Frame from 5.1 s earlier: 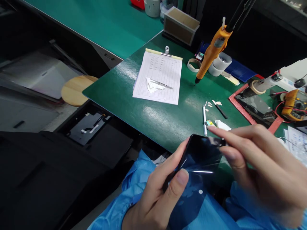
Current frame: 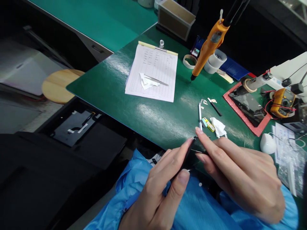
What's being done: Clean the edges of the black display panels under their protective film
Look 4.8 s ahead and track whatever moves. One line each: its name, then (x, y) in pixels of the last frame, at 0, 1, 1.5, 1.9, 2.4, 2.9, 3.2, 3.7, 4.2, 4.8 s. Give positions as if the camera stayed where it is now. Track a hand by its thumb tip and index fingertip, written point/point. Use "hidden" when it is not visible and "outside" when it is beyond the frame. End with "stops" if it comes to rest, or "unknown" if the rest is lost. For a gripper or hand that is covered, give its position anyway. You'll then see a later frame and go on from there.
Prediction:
silver utility knife: (204, 153) (200, 151) (199, 149) (198, 149) (198, 150) (198, 149) (198, 148) (198, 150) (198, 150) (200, 144)
left hand: (184, 171)/(192, 142) (178, 171)/(187, 144) (180, 171)/(187, 143) (180, 173)/(186, 144) (180, 172)/(186, 144) (180, 170)/(186, 143) (182, 171)/(188, 143) (181, 170)/(188, 142) (184, 168)/(191, 141) (183, 167)/(190, 140)

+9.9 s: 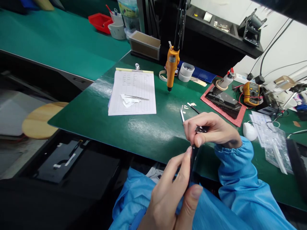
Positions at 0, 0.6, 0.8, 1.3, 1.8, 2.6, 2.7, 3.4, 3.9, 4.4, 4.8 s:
black display panel with protective film: (193, 179) (162, 191) (159, 189) (159, 186) (164, 172) (168, 164) stops
silver utility knife: (201, 130) (195, 114) (199, 113) (204, 120) stops
white pen-shaped tool: (183, 118) (183, 118) (183, 118) (180, 125) (161, 111) (156, 125) (161, 124) (155, 125) (153, 125) stops
left hand: (196, 182)/(192, 146) (148, 153)/(150, 148) (145, 151)/(149, 148) (152, 146)/(152, 144) (153, 138)/(154, 135) (156, 131)/(158, 135) (157, 132)/(159, 133) (163, 136)/(162, 132) stops
right hand: (194, 148)/(196, 145) (185, 115)/(190, 119) (196, 114)/(195, 116) (180, 113)/(179, 109) (186, 94)/(184, 95) (154, 125)/(166, 128) (156, 126)/(168, 130) (158, 127)/(167, 132) stops

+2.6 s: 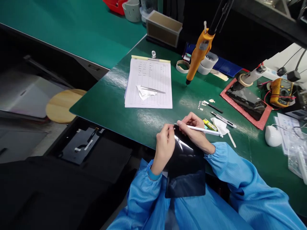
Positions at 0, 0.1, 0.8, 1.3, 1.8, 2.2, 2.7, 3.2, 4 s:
white pen-shaped tool: (201, 130) (203, 128) (191, 126) (188, 126) stops
left hand: (173, 127)/(174, 131) (173, 129)/(176, 129) (178, 132)/(178, 128) stops

